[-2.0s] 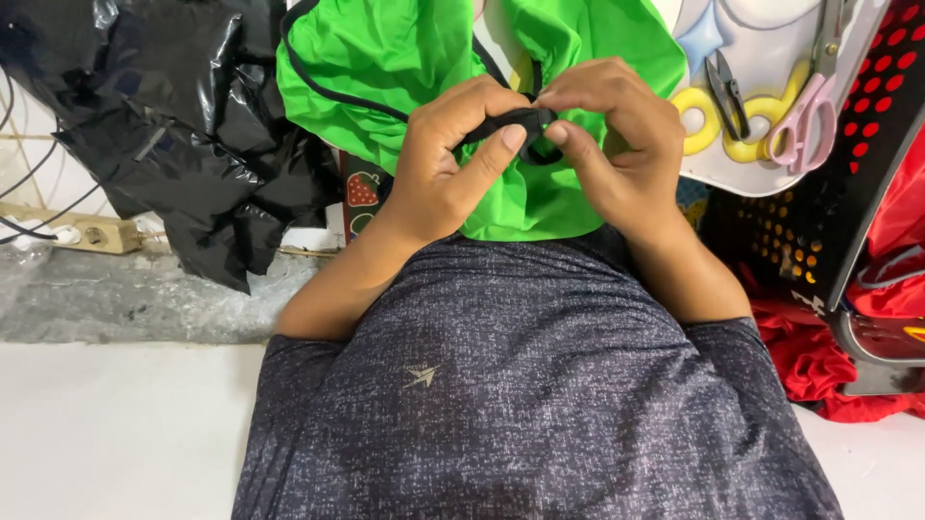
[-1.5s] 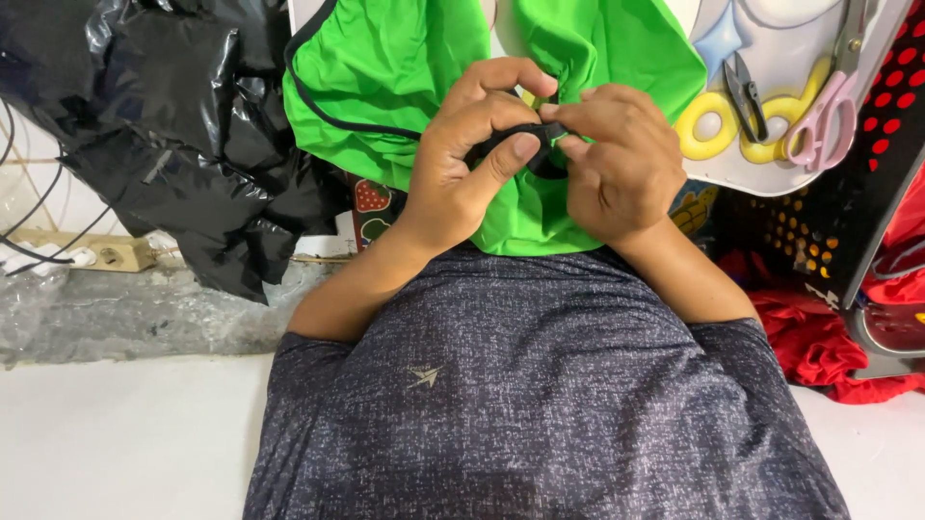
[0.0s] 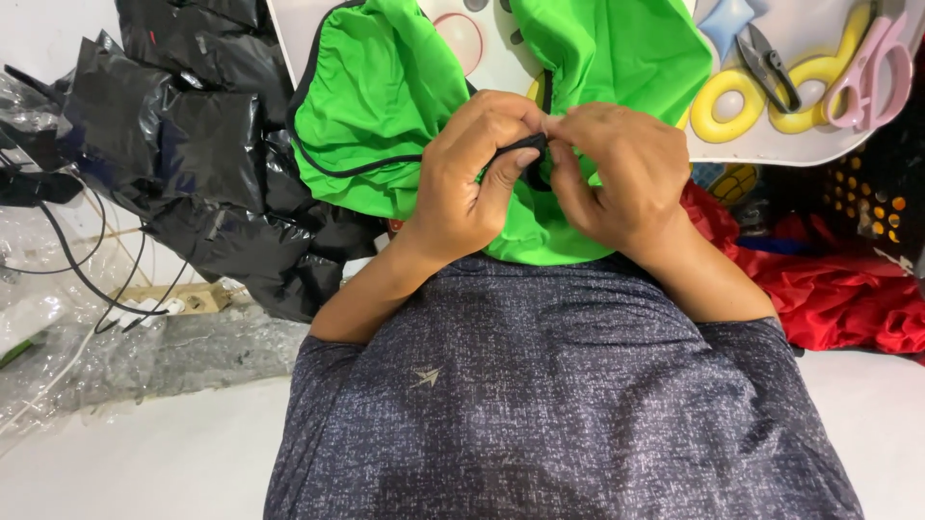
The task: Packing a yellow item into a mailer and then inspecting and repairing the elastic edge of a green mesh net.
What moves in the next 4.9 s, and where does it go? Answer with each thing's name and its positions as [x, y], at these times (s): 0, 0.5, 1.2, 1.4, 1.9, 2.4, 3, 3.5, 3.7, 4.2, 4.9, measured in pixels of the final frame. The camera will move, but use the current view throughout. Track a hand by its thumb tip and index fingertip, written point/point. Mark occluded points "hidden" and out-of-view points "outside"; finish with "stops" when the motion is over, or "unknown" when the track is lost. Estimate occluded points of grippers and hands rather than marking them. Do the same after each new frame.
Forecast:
green fabric cover with black elastic edge: [506, 123] [505, 125] [537, 128] [540, 108] [512, 85] [499, 80] [499, 57] [475, 90] [473, 103] [479, 122] [480, 126]
black thread snips: [767, 66] [767, 66] [767, 66] [756, 79] [756, 75] [731, 87] [738, 83] [606, 131] [602, 146] [607, 168] [610, 170]
left hand: [540, 152]/[537, 148] [536, 153]/[532, 152] [537, 130]/[542, 133] [534, 108]/[541, 110] [500, 51]/[520, 59] [477, 19]/[495, 27] [524, 19]/[536, 24] [546, 123]/[562, 120] [542, 146]/[563, 139] [544, 166]/[562, 167] [551, 187]/[568, 172]
right hand: [559, 136]/[561, 124] [568, 136]/[578, 127] [745, 96]/[763, 69] [752, 103]/[780, 65] [727, 77]/[765, 36] [713, 88]/[741, 52] [712, 96]/[759, 50] [581, 143]/[609, 100] [576, 159]/[601, 120] [592, 169]/[611, 134] [586, 176]/[611, 146]

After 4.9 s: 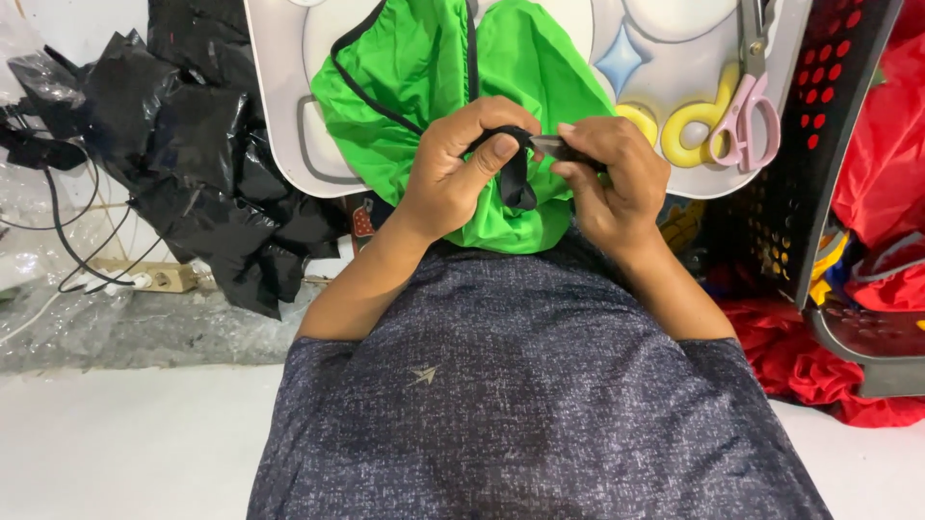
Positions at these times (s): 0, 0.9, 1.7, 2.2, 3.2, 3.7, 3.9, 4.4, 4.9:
green fabric cover with black elastic edge: [471, 94] [488, 97] [492, 96] [487, 97] [481, 98] [472, 100] [474, 101] [472, 105] [471, 110]
black thread snips: [568, 150] [571, 171] [571, 170] [569, 172] [565, 170] [588, 148] [566, 156] [563, 157] [559, 159]
left hand: [521, 146]/[534, 140] [528, 153]/[539, 138] [532, 154]/[540, 139] [529, 151]/[538, 137] [525, 152]/[532, 136] [511, 154]/[523, 146] [511, 156]/[525, 150] [508, 158]/[523, 157] [506, 160]/[528, 163]
right hand: [551, 160]/[570, 132] [558, 188]/[576, 153] [556, 182]/[574, 153] [553, 185]/[571, 151] [546, 179]/[566, 150] [566, 161]/[589, 128] [552, 171]/[569, 136] [551, 167]/[567, 139] [543, 177]/[561, 142]

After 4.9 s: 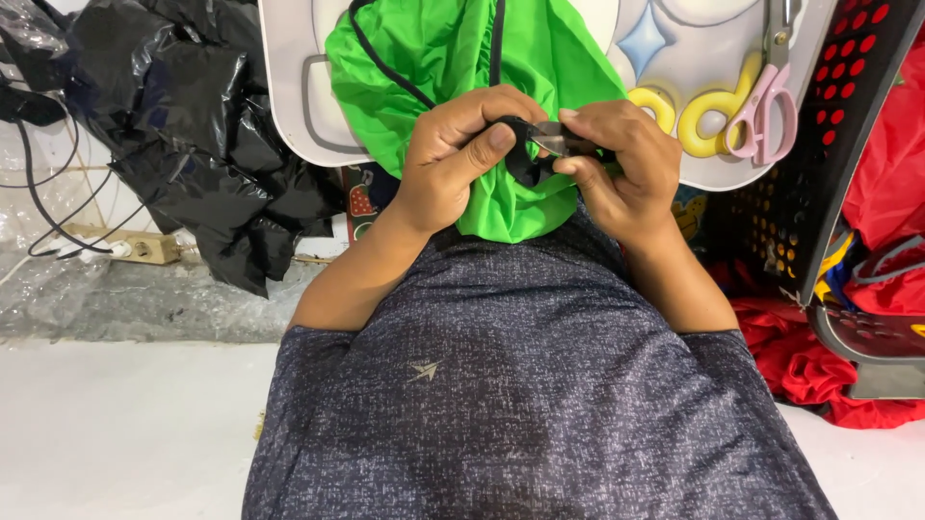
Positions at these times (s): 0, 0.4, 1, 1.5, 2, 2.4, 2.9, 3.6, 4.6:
black thread snips: [567, 140] [586, 136] [569, 147] stops

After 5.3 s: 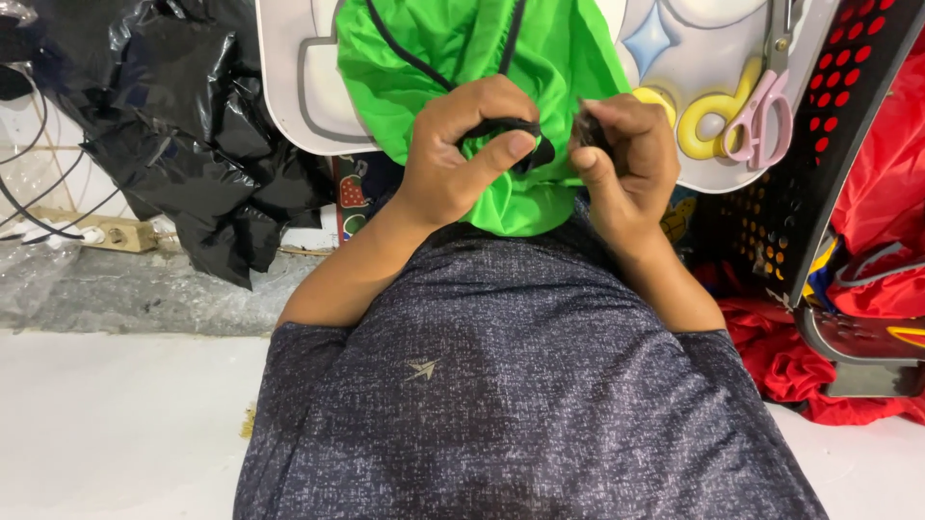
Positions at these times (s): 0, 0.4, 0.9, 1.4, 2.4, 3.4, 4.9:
green fabric cover with black elastic edge: [484, 75] [487, 69] [489, 67] [485, 67] [482, 67] [487, 68] [520, 78]
black thread snips: [591, 133] [577, 150] [576, 155] [577, 161] [571, 157] [642, 123] [653, 187]
left hand: [531, 146]/[532, 135] [544, 141]/[541, 132] [543, 141]/[543, 134] [542, 139]/[543, 136] [542, 140]/[545, 136] [539, 144]/[537, 136] [490, 129]/[486, 155]
right hand: [576, 150]/[591, 112] [564, 168]/[582, 133] [561, 171]/[573, 138] [565, 178]/[579, 142] [557, 170]/[575, 139] [625, 137]/[655, 104] [628, 109]/[647, 128]

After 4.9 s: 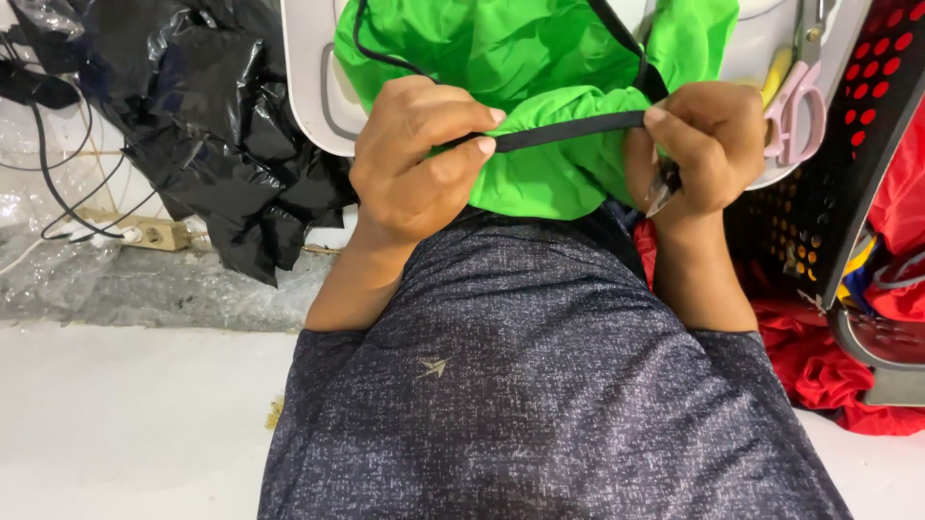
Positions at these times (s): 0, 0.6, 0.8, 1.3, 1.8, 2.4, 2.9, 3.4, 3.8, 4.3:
green fabric cover with black elastic edge: [528, 72] [511, 79] [513, 80] [505, 79] [506, 74] [501, 73] [495, 75] [497, 76] [498, 78] [517, 77]
black thread snips: [665, 183] [660, 136] [588, 158] [595, 154] [565, 154] [570, 163] [608, 148] [571, 162] [569, 153] [603, 135]
left hand: [495, 124]/[490, 149] [510, 132]/[498, 154] [514, 131]/[500, 158] [510, 123]/[499, 148] [509, 120]/[502, 145] [505, 127]/[512, 160] [501, 117]/[488, 150] [511, 119]/[492, 144] [519, 120]/[498, 136] [507, 134]/[486, 114]
right hand: [641, 104]/[659, 123] [626, 143]/[639, 97] [565, 166]/[593, 123] [576, 158]/[600, 132] [554, 156]/[574, 140] [558, 167]/[582, 143] [587, 158]/[620, 126] [556, 168]/[576, 135] [563, 150]/[582, 130] [546, 134]/[558, 111]

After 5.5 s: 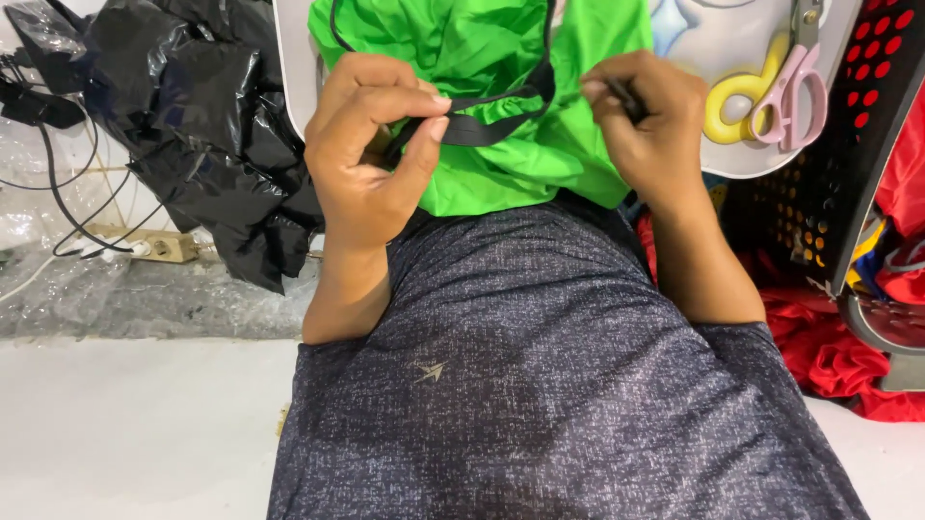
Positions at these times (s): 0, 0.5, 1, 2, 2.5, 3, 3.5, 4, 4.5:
green fabric cover with black elastic edge: [488, 79] [490, 86] [487, 84] [466, 82] [458, 88] [465, 87] [473, 94] [458, 100] [452, 98]
black thread snips: [624, 98] [614, 82] [602, 101] [602, 123] [666, 108] [693, 113] [663, 87] [642, 99] [702, 82]
left hand: [446, 121]/[442, 108] [446, 113]/[455, 115] [488, 151]/[485, 125] [432, 101]/[437, 110] [424, 99]/[420, 122] [441, 94]/[418, 87] [453, 100]/[434, 26] [478, 118]/[473, 124] [395, 91]/[375, 71]
right hand: [588, 93]/[588, 82] [559, 70]/[575, 27] [540, 113]/[555, 81] [592, 76]/[614, 91] [662, 50]/[678, 54] [652, 65]/[671, 67] [615, 91]/[622, 102] [604, 115]/[592, 112] [632, 118]/[631, 80]

